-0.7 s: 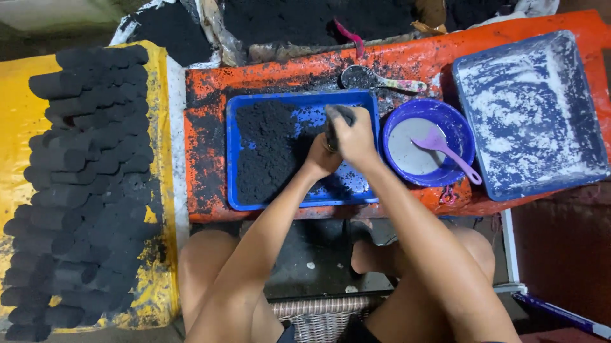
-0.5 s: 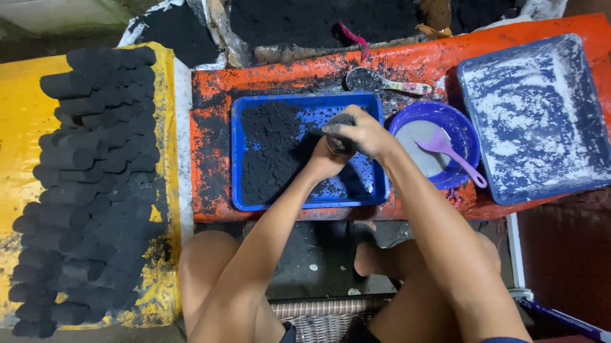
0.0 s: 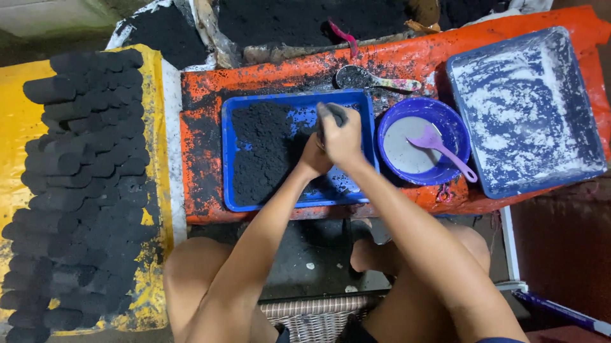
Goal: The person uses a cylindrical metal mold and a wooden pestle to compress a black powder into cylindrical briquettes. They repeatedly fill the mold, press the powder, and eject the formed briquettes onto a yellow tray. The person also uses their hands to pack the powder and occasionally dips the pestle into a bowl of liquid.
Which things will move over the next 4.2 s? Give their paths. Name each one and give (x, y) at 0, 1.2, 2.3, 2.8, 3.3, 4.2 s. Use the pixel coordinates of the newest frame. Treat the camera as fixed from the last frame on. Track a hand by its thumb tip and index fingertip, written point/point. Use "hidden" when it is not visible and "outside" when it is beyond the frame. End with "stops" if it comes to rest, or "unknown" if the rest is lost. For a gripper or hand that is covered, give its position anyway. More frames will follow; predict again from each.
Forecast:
right hand: (321, 105)/(322, 133) (324, 110)/(325, 134) (311, 119)/(319, 135) (338, 102)/(325, 128) (311, 108)/(321, 135) (321, 103)/(321, 134)

